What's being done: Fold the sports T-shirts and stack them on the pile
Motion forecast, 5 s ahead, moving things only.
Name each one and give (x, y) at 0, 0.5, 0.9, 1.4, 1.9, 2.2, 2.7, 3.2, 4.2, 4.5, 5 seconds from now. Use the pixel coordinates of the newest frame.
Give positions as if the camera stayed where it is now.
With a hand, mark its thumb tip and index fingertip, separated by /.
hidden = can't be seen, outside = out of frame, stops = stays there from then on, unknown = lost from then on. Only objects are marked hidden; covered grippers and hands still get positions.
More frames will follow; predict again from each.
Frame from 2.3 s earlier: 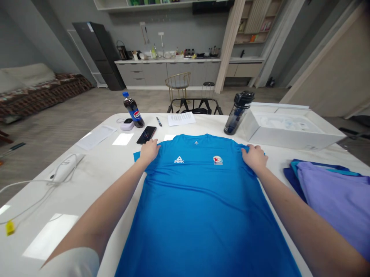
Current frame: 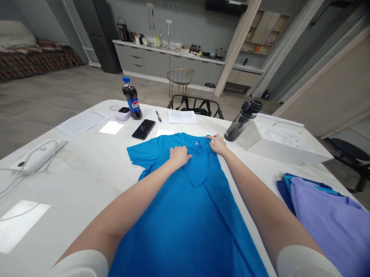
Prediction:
blue sports T-shirt with white logos: (182, 200) (178, 199) (178, 208) (173, 214) (177, 202) (171, 215) (174, 201) (171, 205) (175, 214) (177, 206) (177, 199)
left hand: (191, 155)/(185, 151) (181, 138)/(180, 137) (195, 174)/(199, 167) (205, 211)/(211, 207) (222, 236)/(226, 232) (212, 255)/(222, 247) outside outside (188, 197)/(189, 190) (182, 150)/(179, 147) (176, 142)/(177, 143)
right hand: (210, 142)/(207, 138) (215, 137)/(214, 136) (206, 169)/(204, 164) (237, 267)/(239, 259) outside outside outside outside (209, 205)/(208, 205) (206, 147)/(206, 141) (209, 139)/(209, 139)

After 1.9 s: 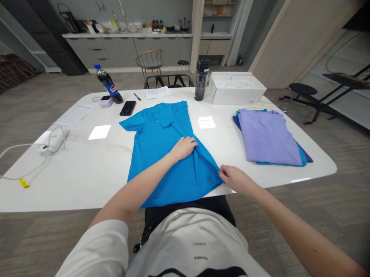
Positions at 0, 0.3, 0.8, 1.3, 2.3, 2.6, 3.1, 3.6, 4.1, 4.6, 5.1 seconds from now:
blue sports T-shirt with white logos: (169, 150) (163, 153) (163, 153) (162, 154) (167, 151) (169, 149) (166, 145) (164, 142) (162, 144) (162, 140) (173, 140)
left hand: (194, 147)/(197, 147) (186, 152)/(192, 148) (182, 187)/(185, 186) (188, 191)/(186, 190) (169, 133)/(170, 132) (161, 113)/(159, 112) (156, 108)/(157, 110) (141, 110)/(138, 106) (136, 117)/(133, 119) (144, 100)/(144, 105) (160, 109)/(162, 106)
right hand: (220, 171)/(223, 178) (192, 173)/(201, 180) (192, 199)/(196, 187) (199, 190)/(198, 185) (184, 134)/(185, 137) (180, 107)/(179, 104) (181, 101)/(182, 102) (152, 110)/(151, 109) (145, 108)/(145, 109) (154, 106)/(152, 106) (171, 106)/(174, 110)

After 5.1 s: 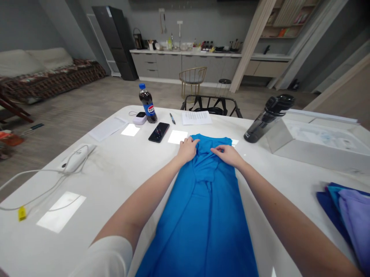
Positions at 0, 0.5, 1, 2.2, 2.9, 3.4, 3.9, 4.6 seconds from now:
blue sports T-shirt with white logos: (203, 200) (204, 199) (207, 201) (209, 248) outside (218, 262) (221, 271) (228, 255)
left hand: (196, 146)/(199, 141) (199, 143)/(200, 140) (199, 135)/(199, 135) (191, 214)/(187, 208) outside outside outside outside
right hand: (212, 148)/(214, 152) (218, 148)/(218, 149) (226, 146)/(226, 148) (205, 201)/(201, 194) (190, 243)/(186, 236) (230, 260)/(223, 251) outside outside

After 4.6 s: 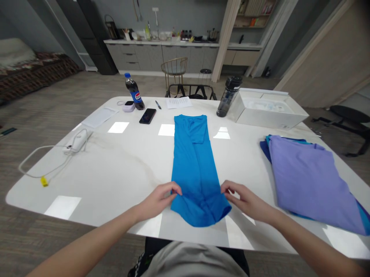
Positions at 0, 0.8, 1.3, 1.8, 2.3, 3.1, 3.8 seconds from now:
blue sports T-shirt with white logos: (195, 165) (193, 142) (193, 138) (193, 140) (193, 140) (194, 135) (313, 201)
left hand: (178, 191)/(181, 194) (180, 121)/(181, 117) (178, 115)/(179, 112) (178, 115)/(173, 110) (183, 117)/(178, 113) (183, 125)/(185, 123) (286, 148)/(274, 144)
right hand: (223, 191)/(221, 194) (203, 122)/(205, 125) (201, 114)/(202, 117) (199, 118)/(200, 120) (201, 116)/(205, 114) (210, 124)/(212, 128) outside

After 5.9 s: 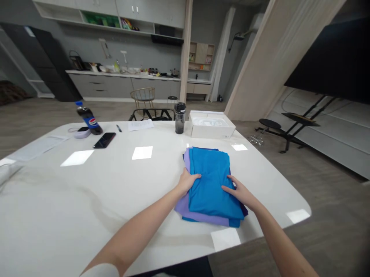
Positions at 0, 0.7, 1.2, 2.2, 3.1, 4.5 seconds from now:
blue sports T-shirt with white logos: (211, 181) (74, 204) (1, 213) outside outside (3, 212)
pile of folded purple and blue T-shirts: (208, 192) (95, 214) (13, 220) outside stops
right hand: (223, 184)/(225, 174) (95, 205)/(106, 185) (21, 221)/(42, 193) (111, 183)/(111, 180) (142, 164)/(148, 163) (93, 201)/(95, 197)

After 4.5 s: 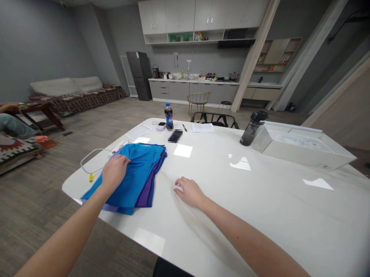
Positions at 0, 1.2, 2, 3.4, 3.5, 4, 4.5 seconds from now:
blue sports T-shirt with white logos: (130, 173) (229, 178) (231, 199) (230, 202) (230, 203) (219, 194) (219, 192)
left hand: (129, 160)/(128, 164) (263, 195)/(260, 196) (231, 184)/(231, 168) (216, 162)/(215, 161) (207, 150)/(205, 152) (187, 150)/(187, 143) (199, 157)/(195, 151)
right hand: (176, 189)/(176, 186) (261, 205)/(256, 196) (234, 181)/(233, 177) (230, 174)/(229, 176) (232, 174)/(231, 176) (231, 168)/(233, 169) (223, 158)/(224, 161)

